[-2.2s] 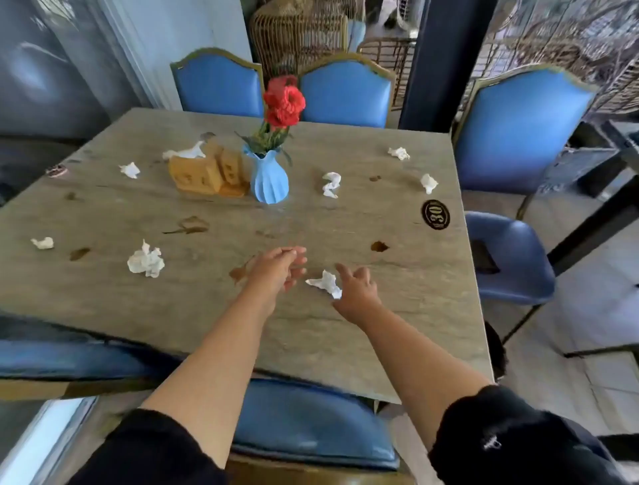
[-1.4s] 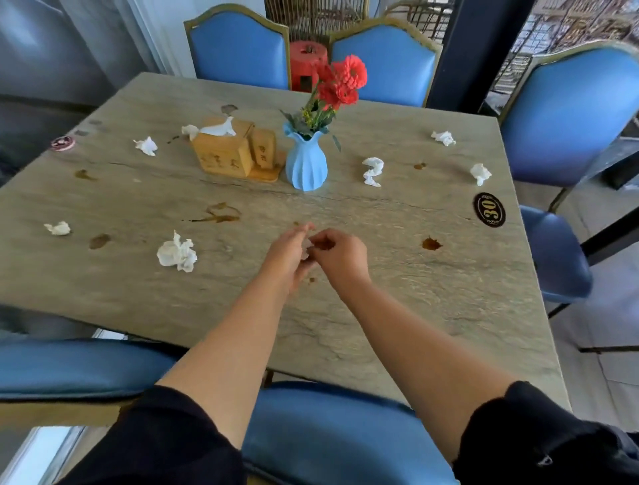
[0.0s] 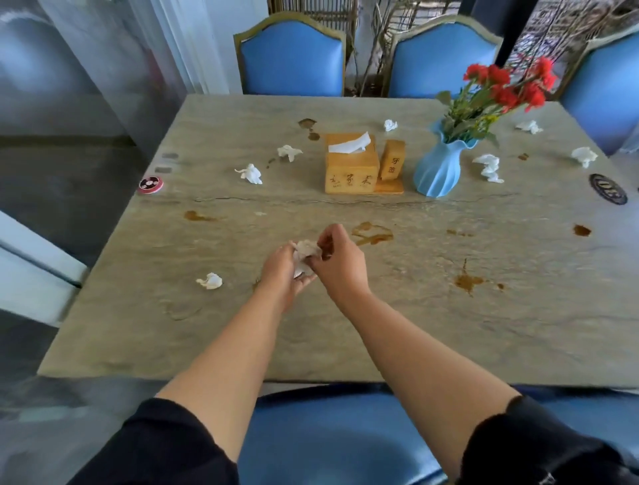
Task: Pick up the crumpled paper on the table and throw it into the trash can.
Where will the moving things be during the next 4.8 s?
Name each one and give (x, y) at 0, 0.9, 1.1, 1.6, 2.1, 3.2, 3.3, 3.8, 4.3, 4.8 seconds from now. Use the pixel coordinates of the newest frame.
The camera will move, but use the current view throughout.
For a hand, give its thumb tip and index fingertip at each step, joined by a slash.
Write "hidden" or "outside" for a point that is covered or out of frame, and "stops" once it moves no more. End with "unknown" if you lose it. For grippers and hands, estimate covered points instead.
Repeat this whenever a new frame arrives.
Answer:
large crumpled white paper: (305, 255) (193, 259) (203, 257) (228, 207) (245, 193) (263, 175) (266, 177) (304, 186) (387, 251) (534, 300)
small crumpled white paper: (210, 281) (206, 286) (205, 245) hidden hidden hidden hidden hidden hidden hidden
crumpled white paper: (289, 152) (289, 152) (289, 152) (289, 152) (289, 152) (284, 158) (275, 154) hidden hidden hidden
left hand: (297, 245)/(305, 244) (180, 250)/(183, 233) (189, 241)/(194, 229) (213, 177)/(218, 184) (232, 161)/(232, 155) (245, 138)/(243, 132) (246, 139)/(245, 133) (275, 132)/(288, 139) (382, 232)/(388, 216) (604, 276)/(579, 237)
right hand: (313, 259)/(319, 246) (215, 284)/(204, 281) (211, 249)/(208, 242) (225, 185)/(218, 181) (256, 178)/(252, 176) (288, 155)/(281, 154) (279, 147)/(274, 145) (274, 148)/(276, 146) (423, 240)/(407, 242) (628, 310)/(580, 281)

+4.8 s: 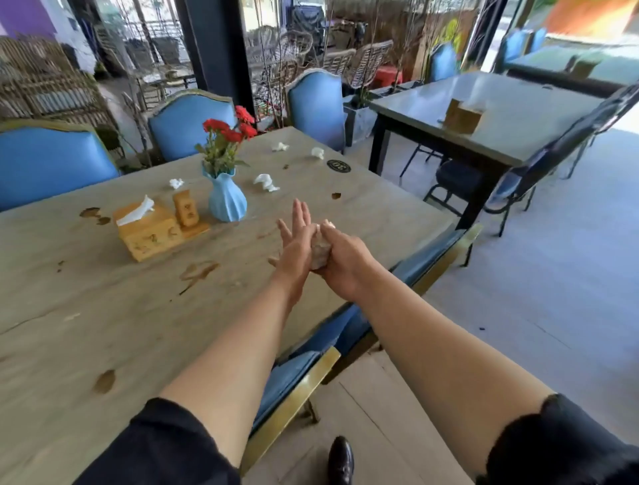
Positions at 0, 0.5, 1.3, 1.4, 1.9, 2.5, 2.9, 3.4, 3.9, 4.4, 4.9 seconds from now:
large crumpled white paper: (319, 249) (373, 216) (407, 205) (404, 206) (387, 235) (382, 264) (382, 264) (382, 264) hidden hidden hidden
twisted crumpled white paper: (266, 182) (266, 182) (266, 182) (266, 182) (266, 182) (266, 182) (266, 182) (266, 182) (261, 178) (279, 161) (284, 152)
left hand: (303, 212)/(290, 199) (371, 176)/(374, 174) (417, 161)/(422, 155) (415, 162)/(420, 156) (397, 188)/(400, 182) (387, 197)/(388, 192) (381, 159)/(382, 157) (331, 160)/(332, 152) (270, 188)/(263, 175) (277, 155)/(274, 159) (274, 149)/(272, 146)
right hand: (322, 223)/(299, 222) (394, 178)/(386, 180) (444, 159)/(448, 158) (438, 161)/(444, 159) (408, 183)/(403, 187) (397, 193)/(392, 196) (387, 156)/(383, 156) (339, 150)/(336, 149) (284, 159)/(280, 158) (273, 149)/(268, 159) (276, 146)/(275, 147)

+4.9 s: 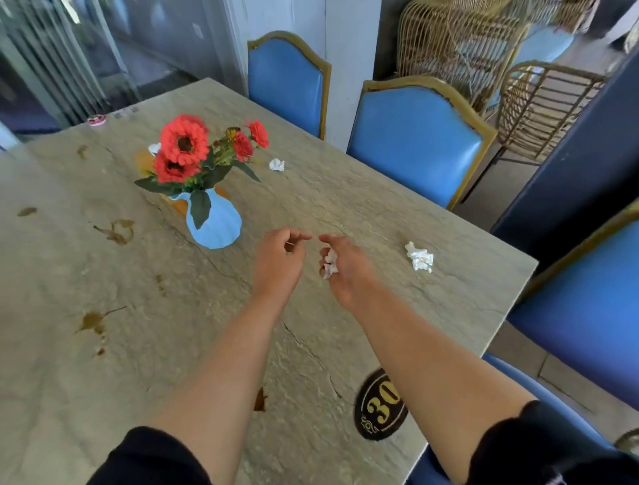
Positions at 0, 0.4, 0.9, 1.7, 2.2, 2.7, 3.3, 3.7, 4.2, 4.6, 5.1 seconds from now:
twisted crumpled white paper: (329, 263) (315, 216) (317, 203) (389, 229) (451, 287) (455, 319) (463, 374) (460, 435) outside outside outside
crumpled white paper: (415, 340) (415, 340) (415, 340) (415, 340) (415, 340) (415, 340) (489, 392) hidden hidden hidden hidden
left hand: (299, 240)/(309, 235) (291, 186)/(290, 173) (294, 178)/(295, 166) (374, 199)/(378, 201) (419, 265)/(425, 263) (444, 310)/(445, 297) (508, 404)/(493, 399) outside/(504, 471) outside outside outside
right hand: (327, 242)/(317, 241) (313, 198)/(306, 186) (317, 183)/(312, 174) (391, 207)/(392, 201) (464, 266)/(464, 250) (472, 304)/(469, 304) (510, 400)/(496, 380) outside outside outside outside

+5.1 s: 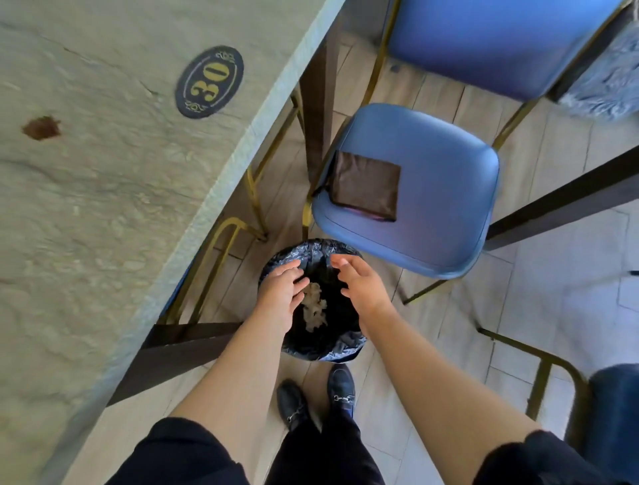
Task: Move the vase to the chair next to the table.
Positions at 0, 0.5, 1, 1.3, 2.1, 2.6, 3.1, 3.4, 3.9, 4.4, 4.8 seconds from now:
blue vase with red flowers: outside outside outside outside outside outside outside outside (425, 67) (408, 108) (408, 117)
left hand: (297, 274)/(303, 263) (177, 170)/(205, 160) outside outside outside outside outside outside (398, 73)/(402, 63) (386, 113)/(388, 104) (390, 117)/(390, 107)
right hand: (340, 260)/(328, 258) (232, 114)/(207, 108) outside outside outside outside outside (352, 27)/outside (422, 92)/(450, 69) (405, 127)/(426, 108) (404, 140)/(419, 127)

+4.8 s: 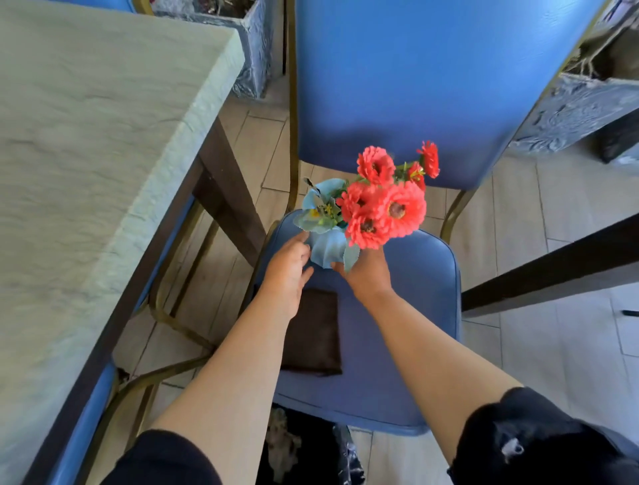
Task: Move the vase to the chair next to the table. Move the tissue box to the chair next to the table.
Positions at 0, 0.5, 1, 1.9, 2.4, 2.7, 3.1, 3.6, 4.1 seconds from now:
left hand: (306, 248)/(306, 229) (226, 387)/(253, 349) unknown
right hand: (333, 261)/(349, 239) (305, 399)/(323, 356) unknown

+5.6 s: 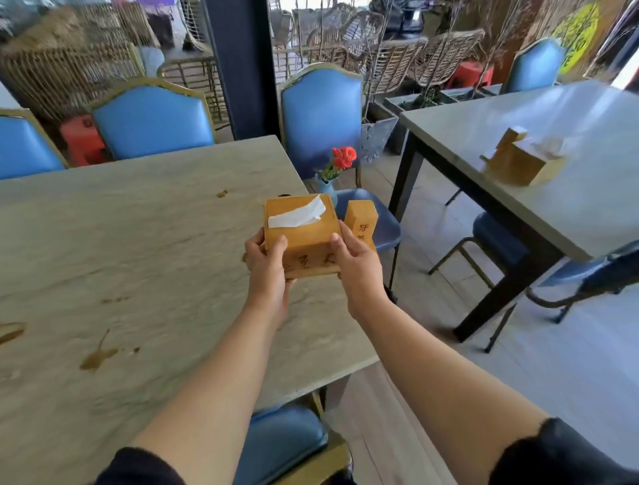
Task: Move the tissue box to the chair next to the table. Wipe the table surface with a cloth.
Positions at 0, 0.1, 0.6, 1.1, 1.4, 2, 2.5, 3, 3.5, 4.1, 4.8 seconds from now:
wooden tissue box: (310, 235) (325, 222) (373, 183) (383, 178) (378, 178) (359, 199) stops
dark brown cloth: (334, 227) (334, 227) (334, 227) (334, 227) (334, 227) (334, 227) (334, 227) (334, 227) (350, 208) (410, 201) (374, 224)
left hand: (283, 235)/(272, 230) (302, 222)/(290, 218) (361, 181)/(349, 179) (385, 182)/(370, 184) (386, 175)/(362, 179) (372, 202)/(352, 207) (361, 211)/(355, 208) (343, 242)/(339, 232) (341, 215)/(338, 210) (398, 201)/(391, 193) (348, 222)/(352, 204)
right hand: (336, 233)/(340, 220) (351, 219)/(354, 209) (394, 177)/(394, 173) (405, 169)/(398, 163) (397, 171)/(390, 164) (373, 189)/(364, 186) (382, 204)/(376, 202) (348, 229)/(352, 232) (355, 203)/(355, 199) (410, 175)/(408, 172) (397, 226)/(396, 220)

